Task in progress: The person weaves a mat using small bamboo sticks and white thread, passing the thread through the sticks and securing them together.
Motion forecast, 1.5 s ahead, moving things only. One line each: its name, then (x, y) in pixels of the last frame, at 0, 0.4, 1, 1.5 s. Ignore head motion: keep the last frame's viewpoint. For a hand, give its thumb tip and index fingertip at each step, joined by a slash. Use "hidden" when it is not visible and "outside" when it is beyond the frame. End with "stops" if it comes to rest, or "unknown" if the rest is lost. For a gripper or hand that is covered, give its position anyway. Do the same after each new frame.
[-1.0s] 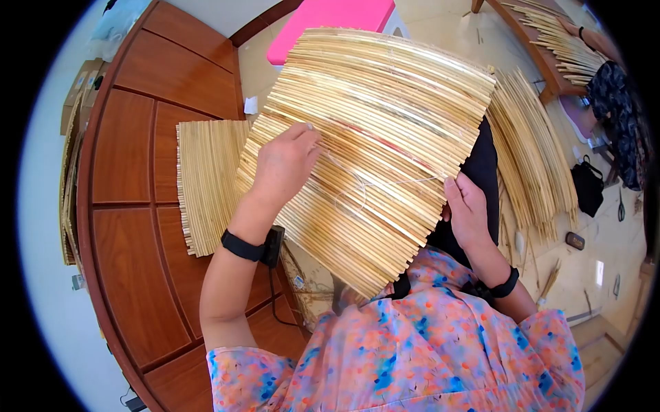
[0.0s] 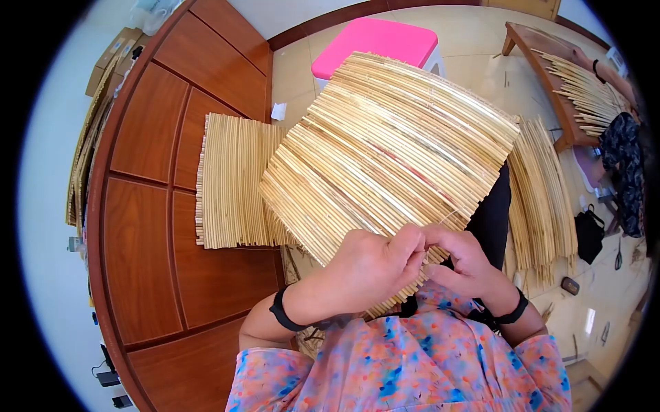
white thread: (426, 257) (416, 244) (438, 235) (353, 254)
left hand: (413, 255)/(411, 246) (391, 243)/(387, 239) (401, 240)/(407, 232) (112, 368)/(91, 384)
right hand: (426, 257)/(417, 241) (435, 242)/(428, 239) (459, 237)/(461, 226) (475, 231)/(470, 220)

